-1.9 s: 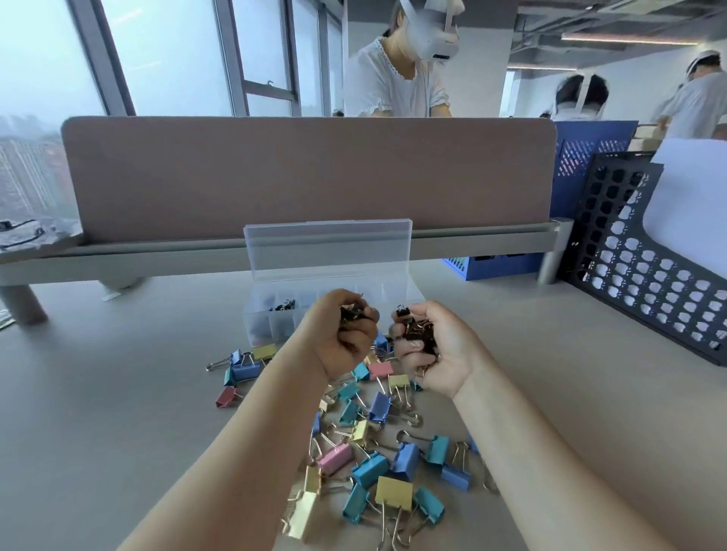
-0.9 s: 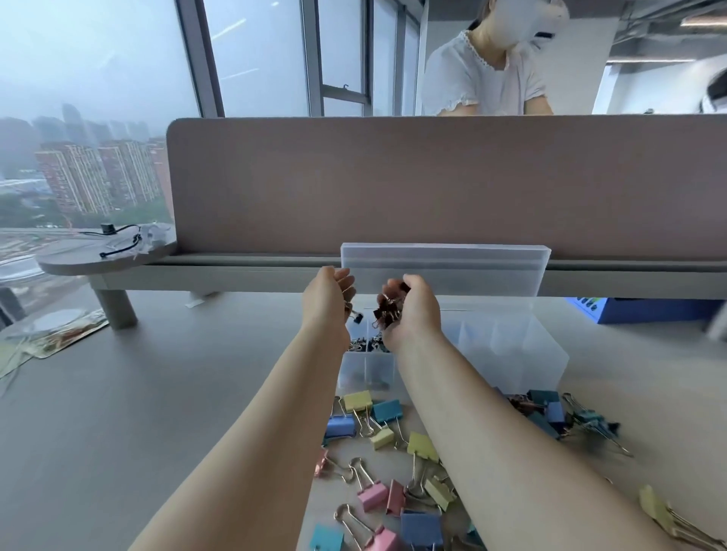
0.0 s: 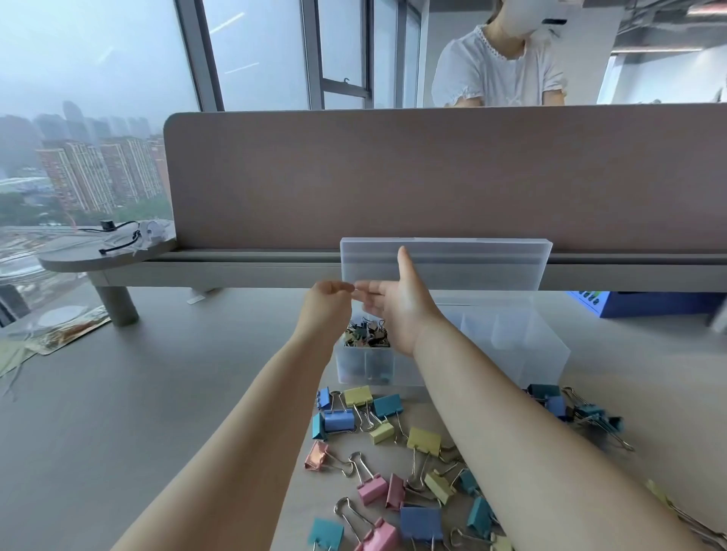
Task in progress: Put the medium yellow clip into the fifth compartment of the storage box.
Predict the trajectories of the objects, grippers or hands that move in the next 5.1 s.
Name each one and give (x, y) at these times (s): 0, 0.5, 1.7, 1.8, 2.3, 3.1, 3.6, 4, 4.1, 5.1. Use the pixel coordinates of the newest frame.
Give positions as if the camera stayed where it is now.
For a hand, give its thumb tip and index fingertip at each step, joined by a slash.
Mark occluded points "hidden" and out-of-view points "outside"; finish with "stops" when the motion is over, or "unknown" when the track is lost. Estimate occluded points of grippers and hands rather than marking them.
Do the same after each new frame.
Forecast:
left hand: (341, 295)/(356, 285) (358, 321)/(368, 324) (357, 330)/(357, 309) (362, 325)/(363, 313) (431, 333)/(424, 309) (563, 431)/(555, 403) (523, 421)/(532, 394) (570, 439)/(543, 402) (570, 443)/(544, 407) (480, 428)/(498, 419)
right hand: (397, 251)/(349, 288) (379, 318)/(364, 332) (402, 323)/(376, 333) (411, 318)/(385, 328) (581, 358)/(559, 351) (594, 423)/(604, 438) (584, 417)/(559, 395) (580, 436)/(569, 418) (582, 434)/(572, 421) (573, 414)/(582, 420)

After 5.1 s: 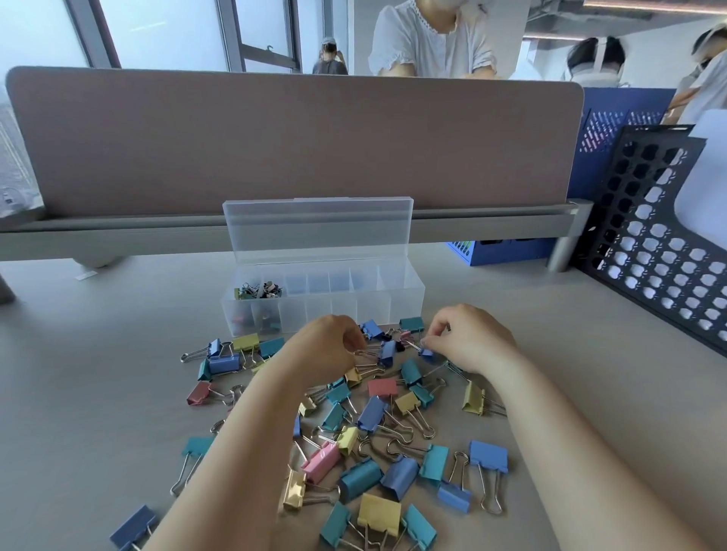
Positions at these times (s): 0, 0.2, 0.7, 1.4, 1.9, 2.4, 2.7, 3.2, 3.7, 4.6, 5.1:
few small black binder clips: hidden hidden hidden hidden hidden hidden (418, 342) (406, 345) (400, 353) (397, 352) (407, 326)
left hand: (348, 354)/(364, 346) (380, 350)/(391, 327) (335, 330)/(349, 319) (339, 345)/(343, 338) (347, 323)/(351, 311) (343, 334)/(360, 320) (337, 339)/(358, 321) (364, 339)/(367, 325) (371, 337)/(376, 330) (380, 336)/(381, 328) (370, 313)/(375, 317)
right hand: (421, 335)/(428, 339) (409, 342)/(416, 333) (393, 335)/(403, 335) (396, 341)/(408, 348) (397, 338)/(413, 346) (399, 313)/(407, 319) (416, 356)/(394, 342) (404, 347)/(389, 343) (406, 348)/(395, 348) (411, 348)/(398, 345) (398, 328)/(389, 320)

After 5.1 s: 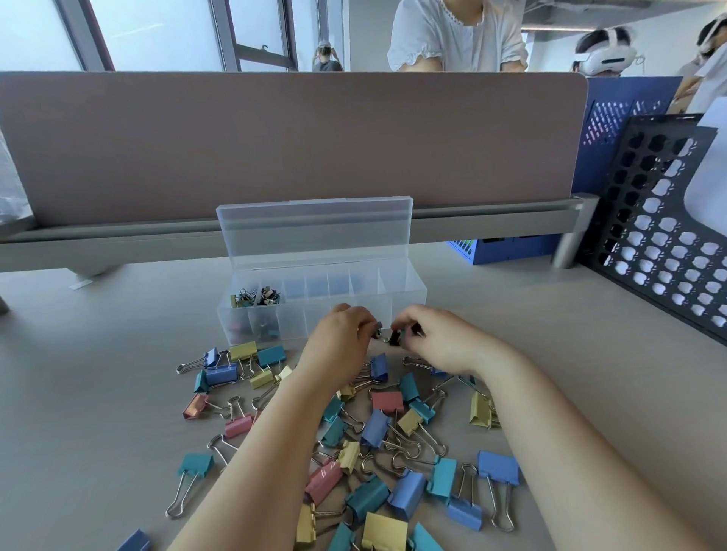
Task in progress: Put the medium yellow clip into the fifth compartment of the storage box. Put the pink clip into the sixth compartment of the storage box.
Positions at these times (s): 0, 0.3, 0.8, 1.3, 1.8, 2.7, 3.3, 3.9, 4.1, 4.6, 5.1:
few small colored binder clips: (375, 329) (370, 300) (369, 323) (369, 343) (382, 320) (229, 272) (240, 298) stops
few small black binder clips: (409, 332) (428, 323) (417, 331) (396, 351) (399, 313) (273, 270) (263, 293) stops
left hand: (371, 318)/(376, 321) (360, 303)/(380, 305) (361, 319)/(369, 314) (370, 335)/(377, 324) (380, 317)/(373, 323) (191, 213)/(231, 249) (220, 281)/(245, 274) (248, 292)/(257, 293) (250, 292)/(255, 287) (242, 289)/(257, 279) (201, 307)/(217, 290)
right hand: (400, 333)/(391, 324) (411, 303)/(412, 314) (411, 336)/(395, 337) (401, 347)/(387, 340) (397, 301)/(397, 316) (284, 215)/(273, 252) (265, 261)/(271, 269) (275, 281)/(267, 287) (271, 285)/(268, 297) (277, 284)/(263, 289) (284, 290)/(268, 291)

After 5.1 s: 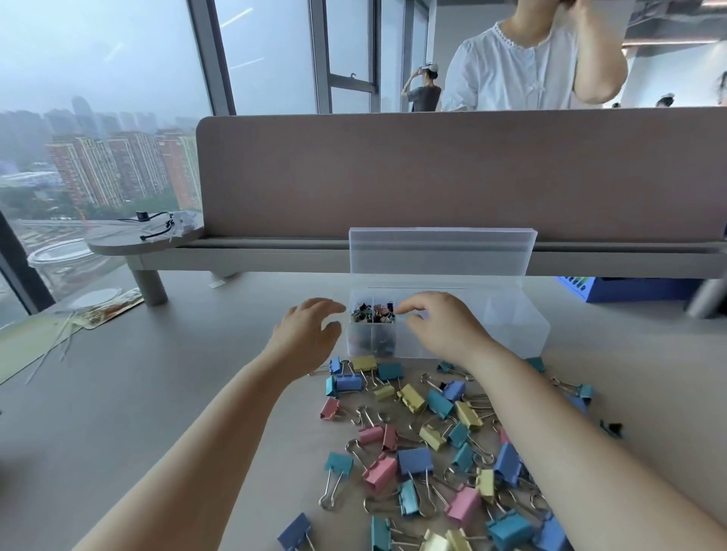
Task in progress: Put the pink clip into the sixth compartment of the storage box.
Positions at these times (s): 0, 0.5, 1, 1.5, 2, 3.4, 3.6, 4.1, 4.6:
handful of teal, blue and pink binder clips: hidden hidden (331, 381) (330, 369) (314, 377) (329, 386) (334, 396) (345, 422) hidden
handful of yellow, pink and teal binder clips: hidden hidden (386, 390) (393, 388) (402, 386) (421, 365) (436, 371) (435, 389) (424, 407)
left hand: (334, 318)/(345, 304) (324, 391)/(325, 369) (338, 391)/(335, 373) (330, 364)/(329, 362) (314, 365)/(336, 366) (341, 360)/(363, 364) (383, 407)/(378, 406) (381, 459)/(391, 426) (361, 456)/(330, 441)
right hand: (411, 311)/(393, 310) (396, 387)/(395, 375) (376, 384)/(400, 376) (385, 365)/(400, 368) (387, 360)/(383, 380) (411, 351)/(406, 351) (421, 351)/(412, 356) (422, 378)/(410, 372) (386, 433)/(402, 415)

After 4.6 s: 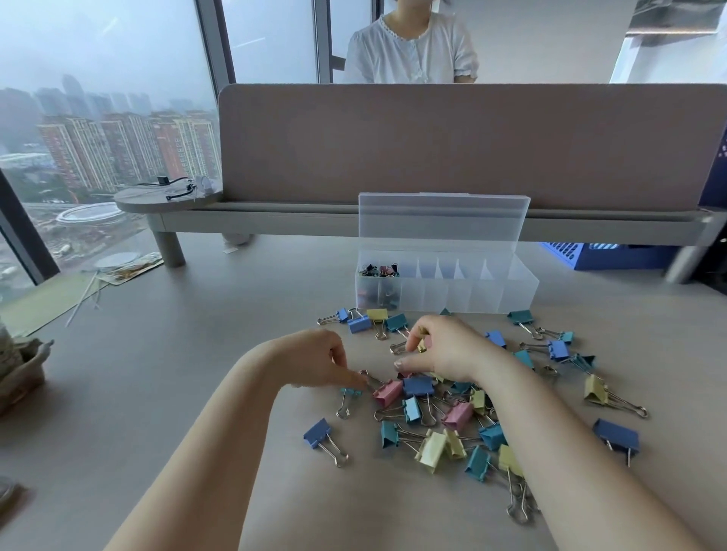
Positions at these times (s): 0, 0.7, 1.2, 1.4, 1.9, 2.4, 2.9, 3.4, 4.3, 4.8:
handful of teal, blue and pink binder clips: hidden hidden hidden hidden (343, 382) (351, 385) (346, 369) (345, 378) (348, 409) (354, 378)
handful of yellow, pink and teal binder clips: (426, 342) (441, 321) (438, 378) (433, 387) (432, 383) (459, 365) (487, 343) (490, 383) (520, 376) (524, 387)
left hand: (371, 380)/(343, 372) (380, 376)/(340, 374) (369, 376)/(354, 372) (367, 375)/(355, 373) (360, 397)/(382, 371) (375, 407)/(399, 379) (391, 386)/(368, 380) (378, 357)/(387, 356) (384, 445)/(381, 407) (394, 389)/(383, 377)
right hand: (393, 362)/(406, 349) (436, 300)/(416, 316) (409, 413)/(405, 389) (408, 422)/(395, 393) (405, 404)/(405, 386) (434, 345)/(426, 337) (470, 309)/(458, 324) (449, 417)/(447, 389) (496, 344)/(498, 363) (491, 359)/(495, 353)

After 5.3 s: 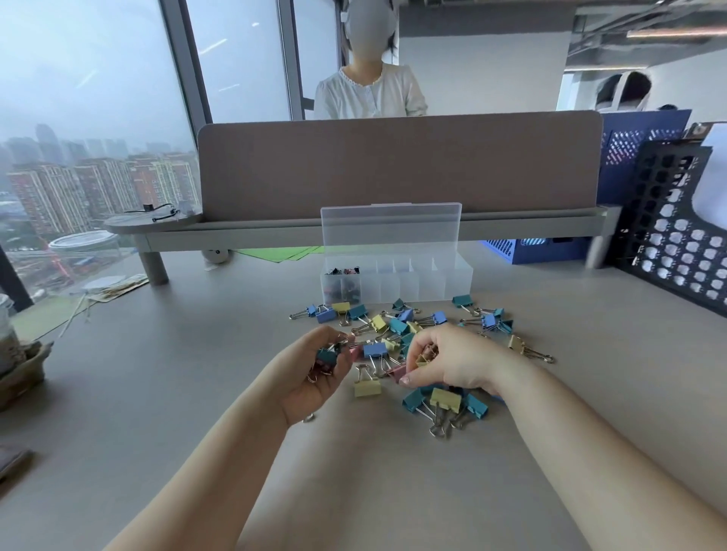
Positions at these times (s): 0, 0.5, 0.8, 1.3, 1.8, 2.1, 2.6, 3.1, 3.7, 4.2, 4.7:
handful of teal, blue and pink binder clips: (326, 359) (330, 356) (332, 355) (336, 352) (360, 314) (362, 314) (366, 315) (370, 316) (367, 247) (368, 258) (367, 269)
handful of yellow, pink and teal binder clips: (427, 354) (442, 343) (450, 337) (464, 327) (448, 337) (432, 335) (433, 333) (443, 316) (382, 247) (380, 255) (379, 261)
left hand: (347, 336)/(356, 338) (353, 348)/(340, 337) (347, 346)/(345, 339) (352, 319)/(355, 335) (376, 320)/(376, 313) (400, 339)/(385, 325) (393, 342)/(381, 338) (390, 294)/(394, 302) (371, 230)/(374, 234) (368, 237)/(372, 243) (371, 233)/(376, 242)
right hand: (398, 381)/(404, 372) (392, 408)/(420, 390) (385, 357)/(401, 361) (446, 299)/(438, 307) (428, 336)/(427, 320) (408, 362)/(416, 342) (412, 354)/(422, 345) (419, 288)/(422, 301) (376, 232)/(372, 235) (377, 229)/(370, 241) (382, 232)/(372, 241)

